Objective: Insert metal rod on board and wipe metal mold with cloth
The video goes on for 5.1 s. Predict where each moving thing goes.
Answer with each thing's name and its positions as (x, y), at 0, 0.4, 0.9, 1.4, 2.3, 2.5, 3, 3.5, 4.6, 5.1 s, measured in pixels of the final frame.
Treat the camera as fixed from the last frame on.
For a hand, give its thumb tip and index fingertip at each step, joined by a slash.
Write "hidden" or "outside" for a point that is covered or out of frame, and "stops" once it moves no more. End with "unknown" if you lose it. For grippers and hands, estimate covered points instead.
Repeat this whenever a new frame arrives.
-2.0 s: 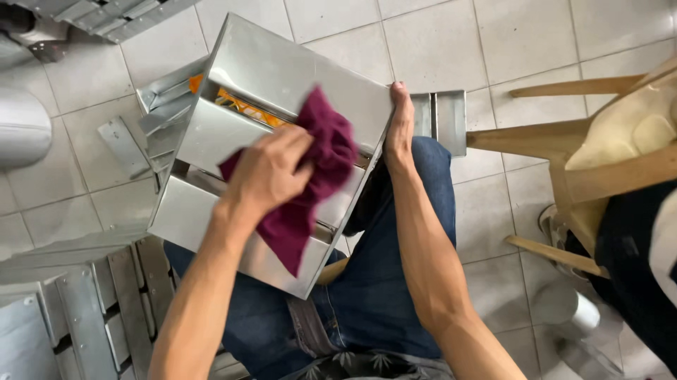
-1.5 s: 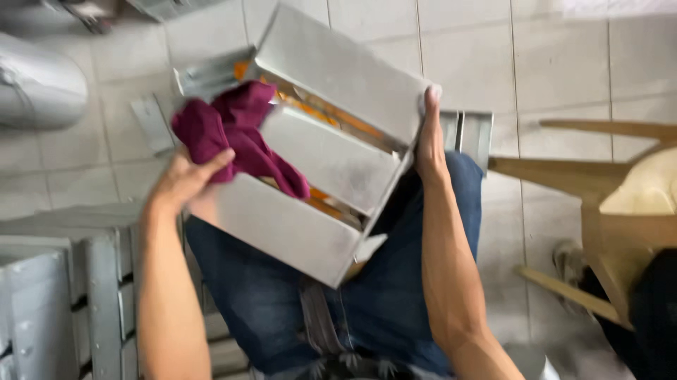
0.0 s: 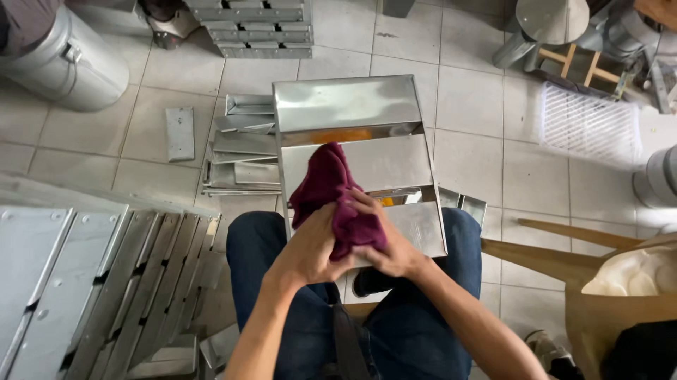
three-compartment metal loaf mold: (358, 167) (351, 169) (355, 178) (353, 179) (347, 177) (352, 178) (362, 182) (357, 175) (357, 181) (358, 185)
maroon cloth: (336, 203) (453, 196) (429, 135) (350, 158) (378, 166) (356, 173) (400, 159) (378, 218) (428, 205) (368, 222)
left hand: (363, 265)/(362, 219) (275, 191)/(269, 175) (298, 212)/(281, 190) (296, 211)/(280, 192) (293, 209)/(282, 185) (293, 210)/(282, 189) (295, 212)/(285, 189) (292, 210)/(284, 190) (294, 210)/(285, 192) (292, 217)/(282, 196)
right hand: (356, 255)/(351, 215) (491, 195)/(469, 211) (448, 144)/(446, 132) (300, 182)/(320, 173) (318, 162)/(354, 177) (279, 182)/(311, 180) (389, 156)/(394, 164) (403, 253)/(400, 248) (369, 241)/(389, 226) (309, 264)/(323, 239)

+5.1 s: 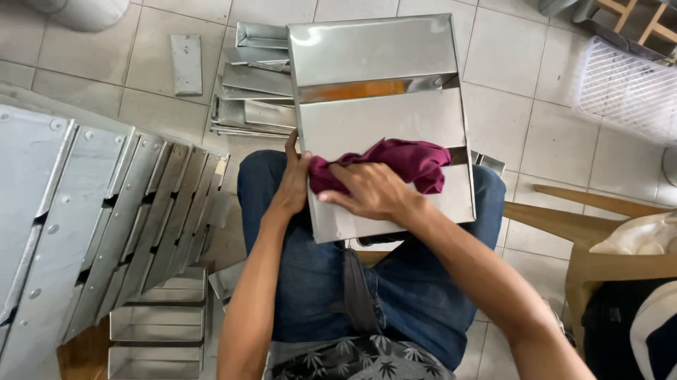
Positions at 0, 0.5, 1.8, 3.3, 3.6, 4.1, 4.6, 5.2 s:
three-compartment metal loaf mold: (381, 127) (385, 126) (378, 124) (388, 122) (398, 95) (475, 93) (447, 70) (373, 117)
maroon cloth: (389, 166) (437, 161) (441, 148) (481, 143) (499, 173) (469, 168) (526, 138) (478, 162)
left hand: (309, 154)/(297, 132) (312, 150)/(302, 130) (312, 150)/(301, 129) (311, 147)/(304, 128) (308, 136)/(293, 99) (297, 156)/(290, 50) (225, 89)/(239, 59) (293, 173)/(270, 129)
right hand: (324, 204)/(339, 181) (375, 185)/(385, 176) (395, 167)/(412, 167) (471, 144)/(466, 137) (464, 126)/(468, 111) (465, 146)/(485, 132) (438, 183)/(467, 179) (492, 174)/(491, 162)

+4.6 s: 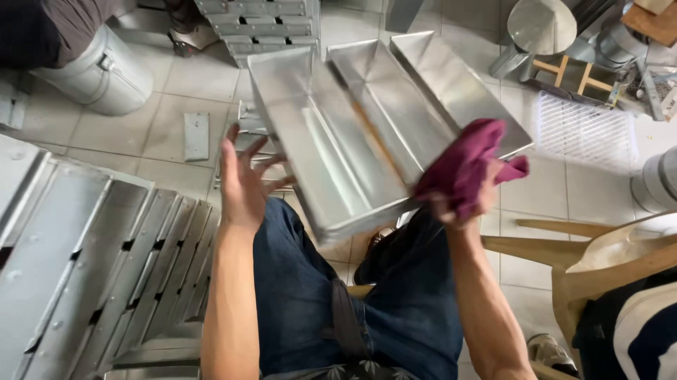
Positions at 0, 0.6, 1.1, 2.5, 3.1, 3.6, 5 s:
three-compartment metal loaf mold: (386, 121) (348, 161) (344, 166) (303, 183) (303, 183) (303, 183) (382, 183)
maroon cloth: (468, 169) (429, 188) (386, 178) (244, 283) outside outside hidden
left hand: (231, 144)/(242, 126) (286, 213)/(267, 179) (286, 212)/(269, 184) (232, 311)/(200, 277) unknown
right hand: (405, 210)/(429, 205) (440, 196)/(441, 188) (373, 210)/(366, 195) (276, 302)/(266, 281) outside (175, 212)/(147, 196) (430, 155)/(448, 139)

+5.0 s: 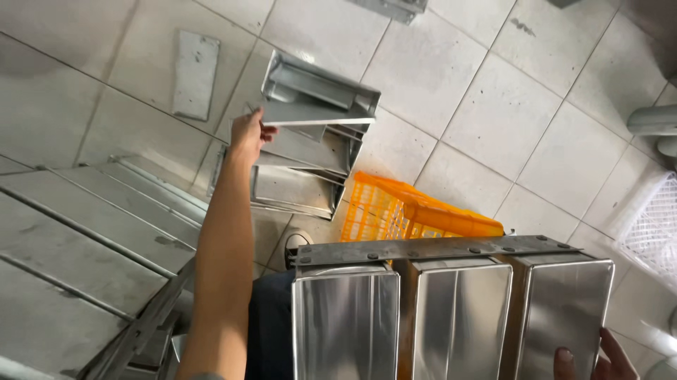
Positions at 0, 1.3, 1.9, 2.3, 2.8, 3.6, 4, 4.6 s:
three-compartment metal loaf mold: (457, 322) outside stops
flat rectangular metal lid: (312, 114) outside outside outside outside outside outside outside
left hand: (263, 109)/(270, 115) outside outside unknown
right hand: (562, 355)/(597, 328) outside outside outside outside outside outside outside

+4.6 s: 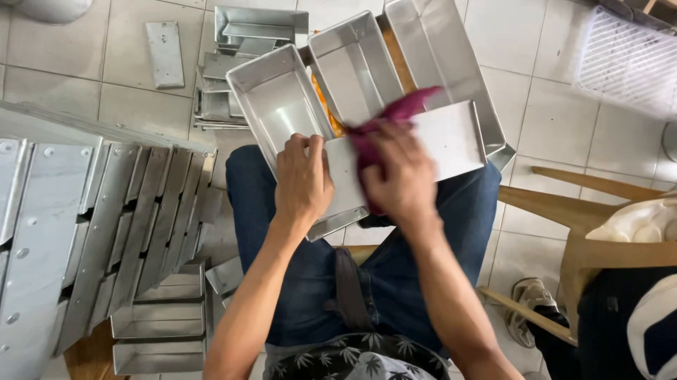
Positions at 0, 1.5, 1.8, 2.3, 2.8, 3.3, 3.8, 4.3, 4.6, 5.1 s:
maroon cloth: (383, 142) (346, 167) (411, 147) (435, 132) (397, 149) (374, 165) (450, 177) (540, 208) (527, 183) (413, 174)
flat rectangular metal lid: (400, 156) (390, 162) (382, 171) (384, 172) (386, 165) (382, 169) (390, 168) (398, 159) (378, 177) (363, 184)
left hand: (319, 161)/(322, 152) (312, 163)/(315, 170) (319, 164)/(316, 177) (316, 164)/(314, 173) (299, 182)/(301, 194) (298, 180)/(301, 193) (371, 165)/(368, 138) (374, 127)/(372, 142) (348, 185)/(350, 189) (297, 159)/(282, 144)
right hand: (376, 169)/(370, 141) (348, 176)/(337, 150) (410, 146)/(408, 119) (441, 134)/(442, 106) (391, 157)/(387, 130) (377, 181)/(369, 156) (478, 165)/(474, 161) (586, 192)/(557, 188) (572, 154)/(558, 152) (417, 141)/(419, 122)

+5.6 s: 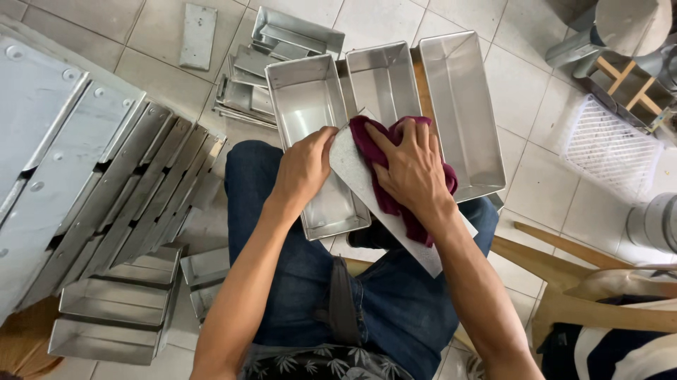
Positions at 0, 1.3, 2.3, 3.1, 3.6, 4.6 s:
maroon cloth: (402, 169) (388, 164) (399, 166) (395, 167) (395, 166) (412, 179)
flat rectangular metal lid: (400, 192) (401, 193) (400, 199) (403, 203) stops
left hand: (336, 143)/(343, 142) (332, 142)/(336, 145) (331, 150)/(336, 154) (337, 145)/(341, 153) (336, 143)/(339, 150) (341, 145)/(338, 157)
right hand: (377, 168)/(373, 134) (359, 176)/(346, 147) (373, 180)/(353, 149) (374, 185)/(345, 165) (373, 181)/(338, 173) (392, 171)/(377, 137)

